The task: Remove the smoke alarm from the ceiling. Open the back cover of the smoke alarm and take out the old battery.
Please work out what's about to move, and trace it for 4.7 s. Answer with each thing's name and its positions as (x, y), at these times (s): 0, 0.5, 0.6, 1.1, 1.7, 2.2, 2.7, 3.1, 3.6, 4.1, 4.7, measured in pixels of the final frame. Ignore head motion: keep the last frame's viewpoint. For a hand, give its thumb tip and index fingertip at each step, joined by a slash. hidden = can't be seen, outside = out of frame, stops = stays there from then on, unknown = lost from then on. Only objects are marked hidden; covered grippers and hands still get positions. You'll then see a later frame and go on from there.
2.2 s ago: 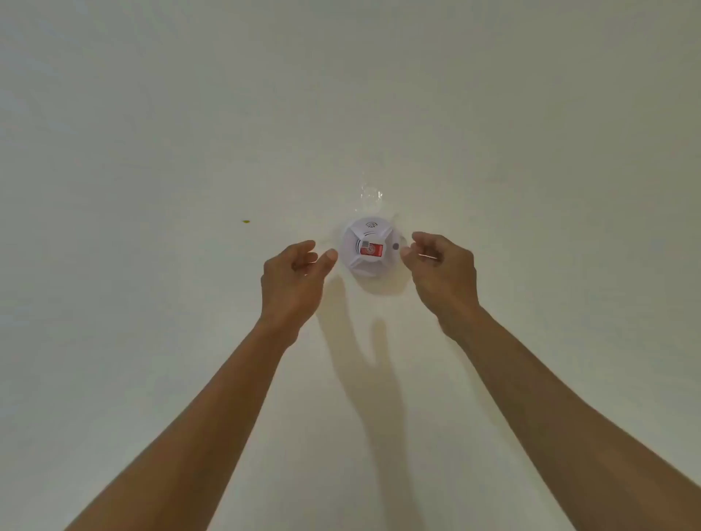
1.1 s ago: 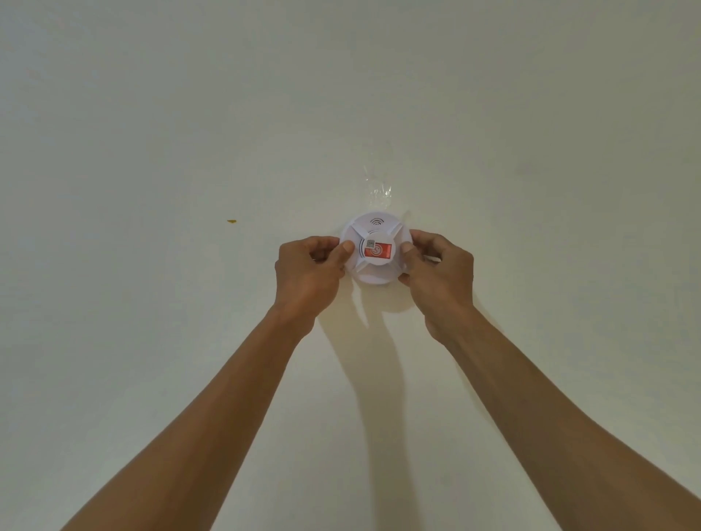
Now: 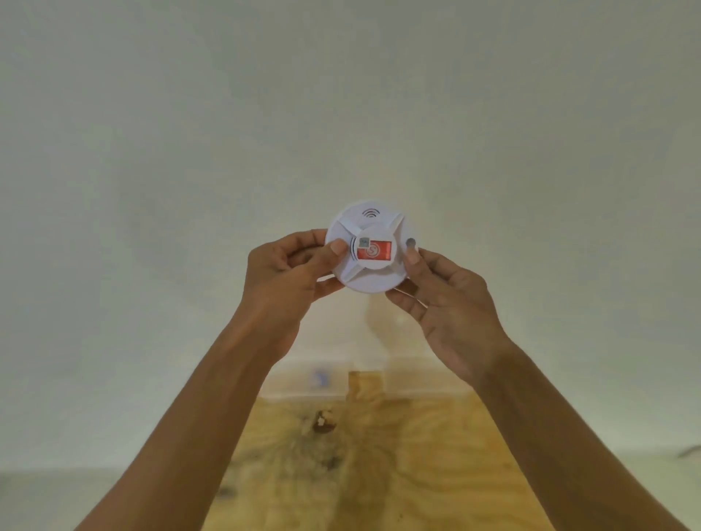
round white smoke alarm: (371, 246) (361, 388) (360, 403) (360, 511) (364, 502) (363, 496) (351, 497) stops
white back cover plate: hidden hidden hidden hidden (364, 507) (362, 497) (350, 499) (347, 499) (347, 503) (357, 497) (399, 465)
left hand: (338, 245)/(340, 240) (332, 390)/(340, 387) (338, 403)/(347, 400) outside/(348, 475) outside/(369, 501) outside/(353, 468) outside/(346, 465) outside/(342, 464) (357, 530)/(346, 475) outside/(346, 472) outside/(345, 464)
right hand: (410, 255)/(392, 254) (385, 399)/(374, 387) (383, 414)/(377, 398) outside/(385, 462) outside/(376, 492) outside/(380, 461) (344, 514)/(347, 460) (343, 512)/(338, 466) (347, 514)/(334, 473) (356, 512)/(353, 474) (391, 474)/(404, 448)

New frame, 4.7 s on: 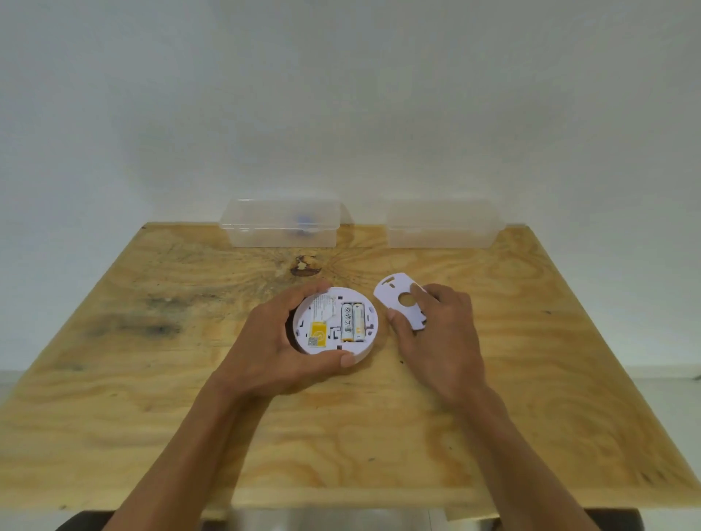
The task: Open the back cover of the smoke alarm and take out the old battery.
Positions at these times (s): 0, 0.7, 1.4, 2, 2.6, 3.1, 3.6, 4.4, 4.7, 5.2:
white AA battery: (347, 321) (347, 321) (347, 321) (346, 321) (350, 332) (352, 287) (381, 299) (385, 294) (377, 310) (418, 309)
white AA battery: (358, 321) (358, 321) (358, 321) (358, 321) (358, 321) (358, 321) (358, 321) (357, 324) (354, 310) (410, 293)
right hand: (394, 311)/(412, 286) (398, 305)/(410, 282) (365, 337)/(342, 316) (361, 342)/(344, 321) (350, 338)/(336, 332) (356, 277)/(337, 269) (362, 296)/(358, 305) (348, 291)/(361, 296) (345, 301)/(349, 288) (411, 263)/(391, 267)

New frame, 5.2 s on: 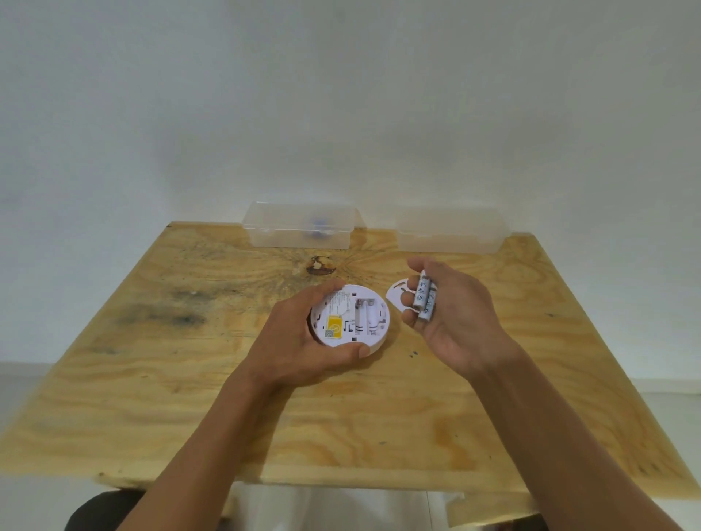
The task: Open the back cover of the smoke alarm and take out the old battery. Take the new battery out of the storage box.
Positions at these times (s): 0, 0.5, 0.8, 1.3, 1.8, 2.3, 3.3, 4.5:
white AA battery: (428, 305) hidden hidden hidden hidden hidden (436, 239) hidden
white AA battery: (422, 290) hidden hidden hidden hidden hidden (445, 228) (427, 245)
left hand: (365, 351)/(343, 285) (414, 234)/(399, 203) (433, 240)/(431, 208) (421, 241)/(415, 210) (419, 241)/(418, 207) (412, 250)/(425, 181) (406, 256)/(416, 178) (413, 237)/(402, 231)
right hand: (423, 262)/(404, 266) (480, 237)/(471, 248) (499, 222)/(480, 251) (485, 230)/(474, 242) (428, 227)/(422, 248) (435, 209)/(431, 206) (463, 203)/(461, 194) (472, 230)/(471, 232)

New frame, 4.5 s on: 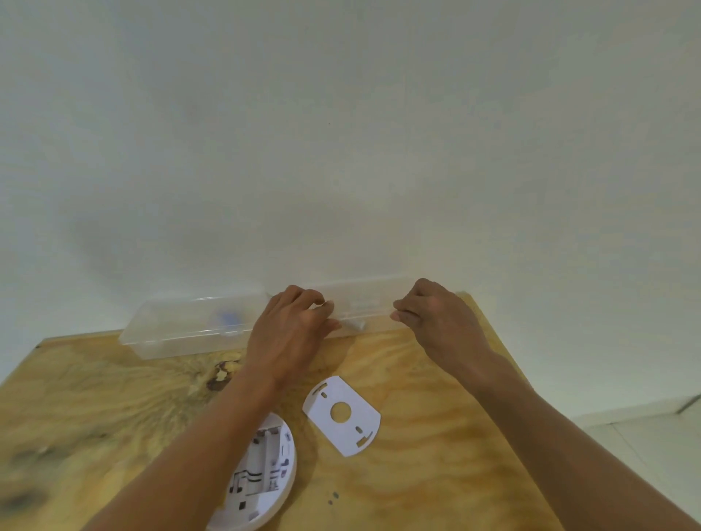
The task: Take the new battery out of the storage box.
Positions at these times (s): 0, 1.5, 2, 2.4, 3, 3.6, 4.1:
clear plastic lidded box: (195, 325) (192, 327) (190, 324) (183, 316) (191, 319) (194, 320) (198, 325)
left hand: (331, 325)/(321, 316) (166, 344)/(159, 311) (153, 352)/(157, 314) (157, 348)/(128, 284) (173, 344)/(116, 269) (175, 343)/(112, 273) (172, 354)/(146, 304)
right hand: (395, 309)/(396, 309) (239, 322)/(238, 335) (163, 341)/(156, 347) (154, 310)/(151, 315) (177, 312)/(209, 340) (165, 319)/(206, 331) (214, 322)/(235, 308)

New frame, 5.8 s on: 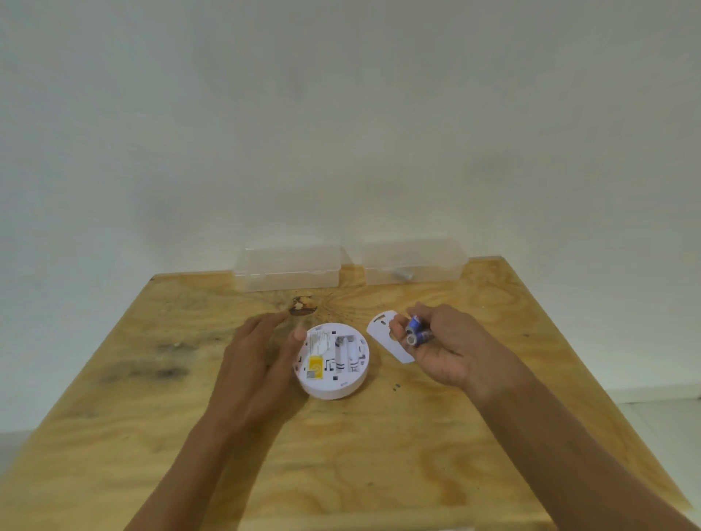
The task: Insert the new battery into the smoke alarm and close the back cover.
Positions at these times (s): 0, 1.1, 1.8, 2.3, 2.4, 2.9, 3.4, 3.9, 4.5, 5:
blue AA battery: (413, 325) (344, 352) stops
blue AA battery: (418, 338) hidden hidden (402, 352) (388, 339) (352, 333) (355, 352) (355, 352) (348, 348) (348, 348)
left hand: (299, 332)/(293, 311) (335, 373)/(333, 332) (332, 375)/(320, 323) (331, 376)/(317, 319) (330, 376)/(318, 319) (330, 376)/(317, 319) (331, 376)/(317, 317) (334, 378)/(319, 323) (337, 381)/(322, 327) (334, 377)/(322, 321)
right hand: (409, 310)/(399, 309) (344, 365)/(340, 352) (331, 354)/(337, 368) (395, 345)/(390, 320) (380, 329)/(384, 316) (333, 324)/(343, 309) (339, 333)/(349, 334) (348, 341)/(354, 345) (390, 317)/(400, 298) (379, 333)/(407, 314)

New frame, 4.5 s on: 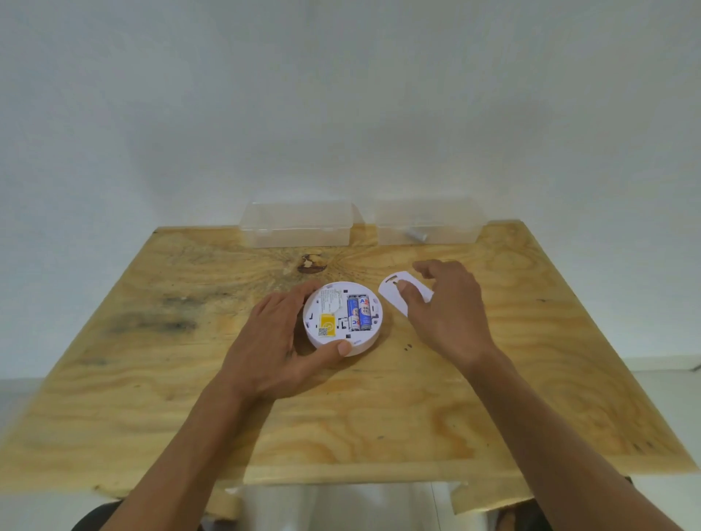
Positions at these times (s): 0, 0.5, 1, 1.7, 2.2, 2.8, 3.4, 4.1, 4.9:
white back cover plate: (409, 294) (407, 292) (405, 276) (354, 301) (339, 306) stops
right hand: (404, 280)/(414, 262) (390, 297)/(419, 279) (407, 271)/(413, 254) (352, 329)/(349, 282) (341, 327)/(330, 295) (341, 328)/(328, 299) (342, 332)/(331, 283) (344, 330)/(337, 291) (337, 327)/(317, 304)

